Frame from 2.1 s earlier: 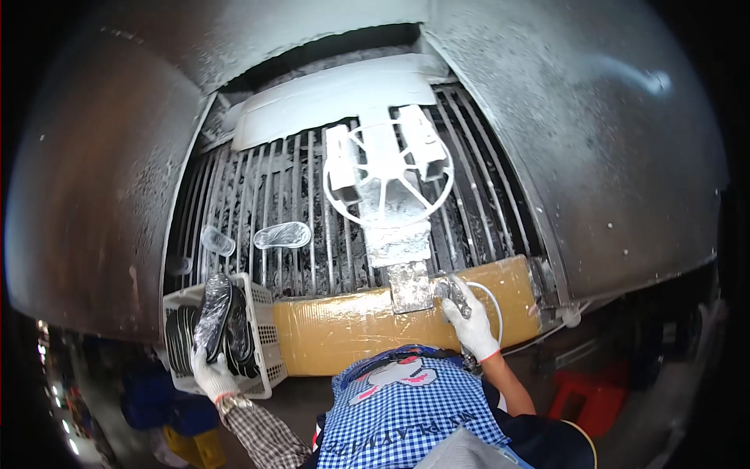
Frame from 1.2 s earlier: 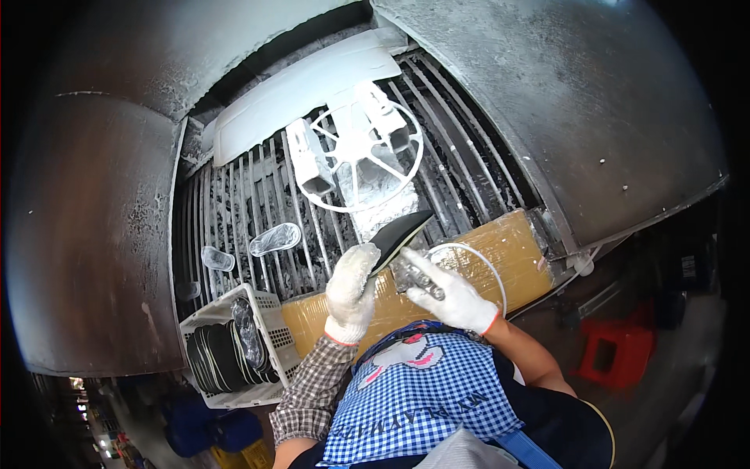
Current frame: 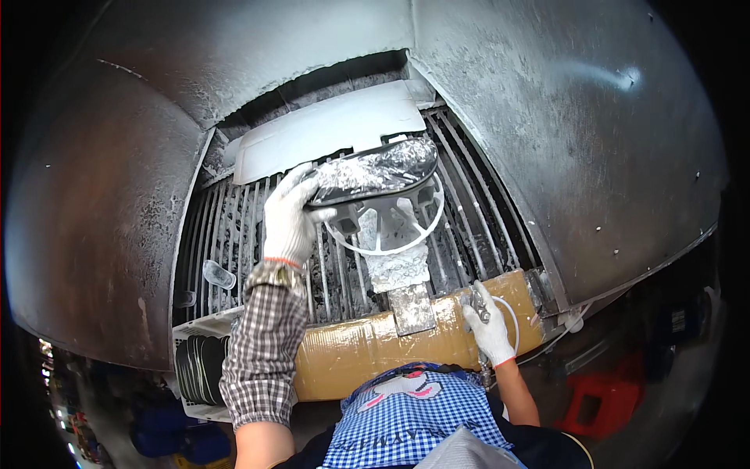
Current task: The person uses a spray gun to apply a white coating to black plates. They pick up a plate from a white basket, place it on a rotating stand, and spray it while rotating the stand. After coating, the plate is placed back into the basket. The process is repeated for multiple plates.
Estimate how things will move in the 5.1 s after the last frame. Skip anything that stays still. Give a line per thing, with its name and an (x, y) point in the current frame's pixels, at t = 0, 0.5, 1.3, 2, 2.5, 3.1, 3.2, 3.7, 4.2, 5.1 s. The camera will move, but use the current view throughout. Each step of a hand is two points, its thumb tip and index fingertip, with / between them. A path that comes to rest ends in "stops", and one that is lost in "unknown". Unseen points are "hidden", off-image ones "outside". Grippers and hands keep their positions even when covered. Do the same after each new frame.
metal spray gun: (477, 304) (479, 303) (483, 295) (400, 249) (413, 229) (450, 213) (451, 213) (473, 212) (499, 211) (499, 231)
left hand: (310, 181)/(312, 166) (320, 163)/(321, 153) (300, 183)/(294, 180) (370, 253)/(382, 242) (379, 252)/(386, 241) (367, 253)/(378, 243) (366, 253)/(378, 243) (344, 253)/(354, 247) (326, 246)/(335, 241) (352, 254)/(363, 245)
right hand: (467, 309)/(477, 284) (467, 310)/(478, 285) (473, 302)/(482, 275) (391, 271)/(389, 211) (407, 239)/(408, 198) (442, 228)/(445, 195) (444, 227)/(448, 194) (466, 222)/(470, 188) (494, 218)/(499, 185) (494, 248)/(496, 210)

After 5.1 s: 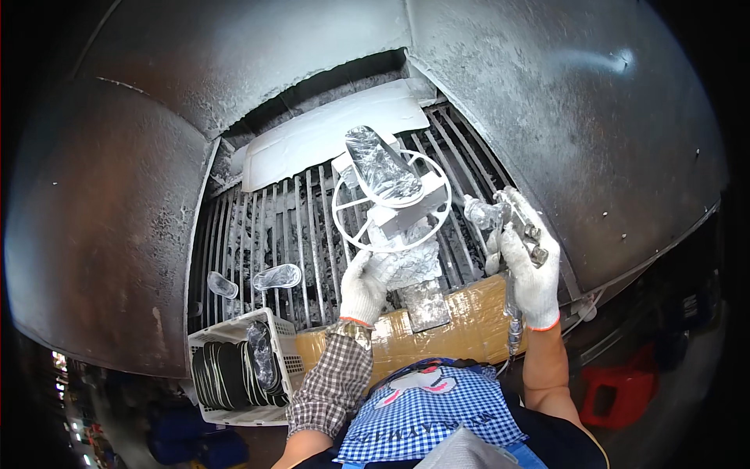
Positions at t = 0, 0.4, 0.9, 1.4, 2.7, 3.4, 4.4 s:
metal spray gun: (506, 220) (492, 231) (469, 219) (460, 214) (493, 192) (495, 194) (516, 226)
left hand: (364, 253)/(374, 244) (337, 249)/(353, 239) (318, 237)/(329, 234) (310, 230)/(323, 227) (333, 233)/(336, 232) (364, 249)/(373, 241) (375, 255)/(387, 244)
right hand: (502, 237)/(502, 200) (487, 243)/(480, 209) (461, 232)/(458, 197) (453, 225)/(455, 188) (483, 195)/(489, 167) (487, 203)/(492, 170) (515, 237)/(514, 202)

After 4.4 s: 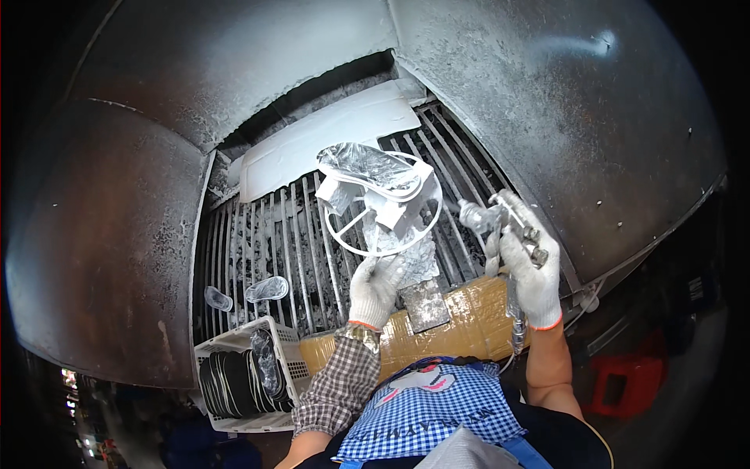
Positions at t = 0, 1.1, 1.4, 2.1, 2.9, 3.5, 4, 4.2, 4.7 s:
black plastic-wrapped sole plate: (368, 169) (367, 173) (362, 173) (364, 168) (362, 168) (298, 191) (300, 279) (325, 287) (295, 263)
metal spray gun: (504, 222) (458, 226) (468, 205) (455, 222) (495, 273) (489, 285) (471, 288) (470, 289) (456, 291)
left hand: (370, 258)/(381, 247) (331, 258)/(343, 249) (350, 262)/(365, 250) (343, 258)/(357, 247) (374, 183)/(381, 182) (314, 189)/(325, 176) (304, 282)/(306, 273) (329, 291)/(333, 283) (327, 279)/(333, 279)
right hand: (503, 233)/(502, 197) (448, 244)/(447, 205) (459, 215)/(461, 181) (446, 236)/(448, 195) (488, 279)/(493, 254) (481, 289)/(486, 266) (463, 294)/(465, 273) (463, 294)/(463, 273) (450, 297)/(450, 276)

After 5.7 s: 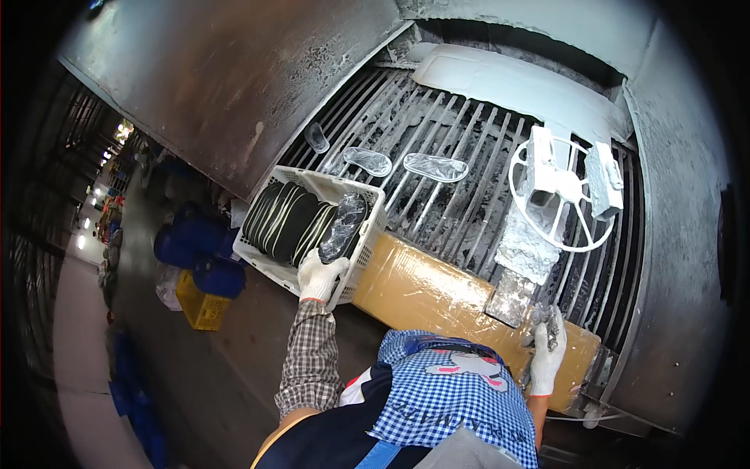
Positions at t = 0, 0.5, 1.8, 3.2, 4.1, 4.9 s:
black plastic-wrapped sole plate: (341, 229) (336, 219) (548, 277) (601, 151) (591, 155) (592, 158)
metal spray gun: (547, 325) (548, 326) (522, 318) (564, 343) (568, 337) (575, 334)
left hand: (349, 264)/(327, 256) (316, 232)/(313, 230) (489, 284)/(523, 277) (551, 123)/(550, 107) (541, 127)/(533, 118) (502, 129)/(489, 118)
right hand: (542, 327)/(553, 309) (541, 328)/(554, 310) (506, 325)/(533, 288) (556, 339)/(577, 326) (558, 334)/(575, 321) (565, 335)/(584, 319)

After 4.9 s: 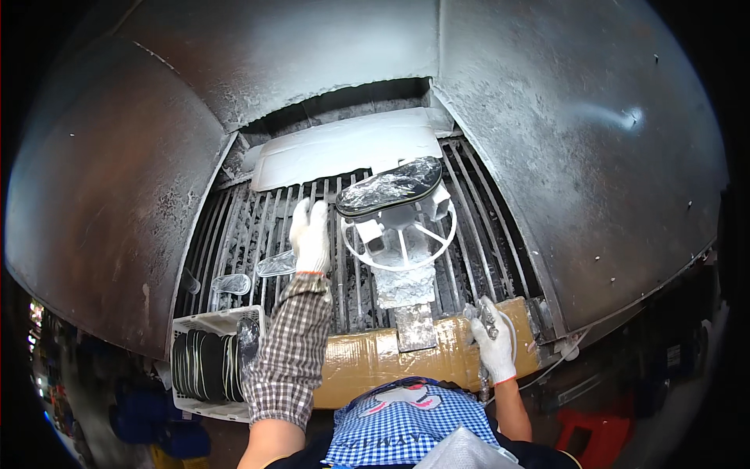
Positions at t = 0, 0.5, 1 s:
metal spray gun: (484, 317) (436, 270) (432, 251)
left hand: (321, 205)/(311, 201) (389, 275)/(393, 262) (391, 268)/(401, 262)
right hand: (474, 323)/(485, 300) (427, 285)/(429, 239) (425, 261)/(428, 221)

